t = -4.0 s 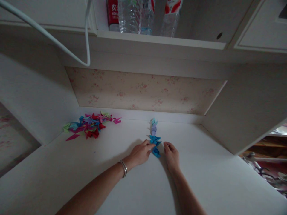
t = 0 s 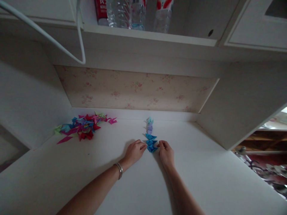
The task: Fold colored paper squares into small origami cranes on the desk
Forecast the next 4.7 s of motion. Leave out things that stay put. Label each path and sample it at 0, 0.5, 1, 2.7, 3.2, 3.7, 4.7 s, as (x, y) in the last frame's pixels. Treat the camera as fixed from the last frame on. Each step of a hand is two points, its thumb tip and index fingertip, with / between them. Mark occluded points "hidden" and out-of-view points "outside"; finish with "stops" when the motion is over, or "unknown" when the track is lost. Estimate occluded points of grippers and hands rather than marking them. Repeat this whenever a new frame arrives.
red paper crane: (83, 136) (83, 136) (83, 136) (80, 136) (82, 135) (105, 141) (105, 151)
left hand: (146, 146)/(147, 148) (146, 148)/(147, 145) (115, 154)/(116, 157) unknown

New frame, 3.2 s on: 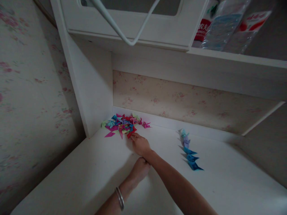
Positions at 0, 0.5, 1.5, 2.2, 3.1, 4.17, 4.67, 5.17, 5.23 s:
red paper crane: (130, 134) (152, 145) (154, 156) (171, 153) (205, 158) (202, 157) stops
left hand: (153, 162)/(156, 165) (153, 159)/(152, 160) (152, 155)/(150, 155) (153, 158)/(152, 158) (154, 160)/(153, 161) (153, 162)/(154, 163) (150, 156)/(150, 157) (137, 136)/(134, 134) (136, 136)/(134, 135)
right hand: (134, 142)/(129, 139) (157, 147)/(155, 145) (162, 156)/(159, 155) (182, 156)/(178, 157) (213, 157)/(209, 158) (230, 179)/(225, 177) (224, 185)/(218, 183) stops

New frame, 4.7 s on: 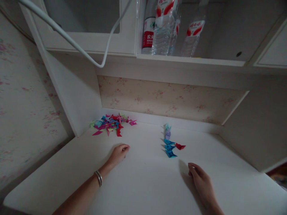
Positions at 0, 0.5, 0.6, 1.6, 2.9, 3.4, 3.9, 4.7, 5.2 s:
red paper crane: (119, 133) (119, 132) (119, 133) (159, 151) (181, 151) stops
left hand: (128, 147)/(130, 148) (120, 132)/(118, 130) (120, 132)/(118, 131) (158, 147)/(155, 151) (180, 147)/(176, 148) (177, 145)/(173, 147) unknown

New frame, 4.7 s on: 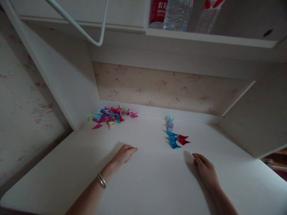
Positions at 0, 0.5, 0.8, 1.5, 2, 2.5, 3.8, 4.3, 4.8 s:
magenta paper crane: (134, 115) (134, 115) (134, 115) (133, 115) (134, 114) (138, 118) (148, 134) (144, 146) (145, 145)
left hand: (138, 149)/(129, 154) (137, 148)/(129, 153) (139, 149)/(131, 155) (141, 152)/(134, 159) (142, 154)/(136, 161) (142, 153)/(135, 159) (142, 147)/(138, 154) (144, 148)/(145, 151) (144, 148)/(144, 151)
right hand: (195, 155)/(192, 156) (195, 155)/(192, 156) (192, 152)/(189, 154) (130, 117)/(131, 115) (132, 114)/(135, 115) (139, 120)/(138, 117) (150, 132)/(149, 133) (148, 143)/(145, 144) (148, 143)/(146, 144)

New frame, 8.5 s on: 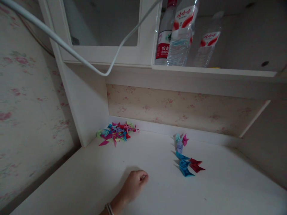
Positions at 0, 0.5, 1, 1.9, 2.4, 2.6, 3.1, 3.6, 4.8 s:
sky-blue paper crane: (124, 135) (124, 135) (124, 135) (124, 135) (124, 135) (126, 134) (140, 145) (151, 169) hidden
left hand: (148, 176)/(149, 181) (148, 176)/(149, 181) (148, 178)/(150, 181) (145, 173)/(149, 175) (123, 135)/(123, 134) (122, 135)/(122, 135) (136, 145)/(134, 146) (150, 170)/(152, 172) (147, 167)/(147, 165)

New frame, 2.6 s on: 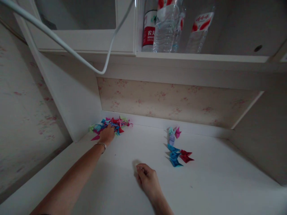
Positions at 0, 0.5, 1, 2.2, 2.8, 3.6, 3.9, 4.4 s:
sky-blue paper crane: (117, 128) (129, 139) (139, 161) hidden (140, 166) stops
left hand: (114, 130)/(114, 130) (125, 139)/(124, 140) (138, 162)/(140, 164) (135, 159)/(135, 157) (140, 166)/(138, 157) (139, 167)/(137, 157) (139, 168)/(138, 159) (136, 164)/(139, 160)
right hand: (138, 166)/(134, 169) (140, 164)/(138, 165) (143, 163)/(140, 159) unknown

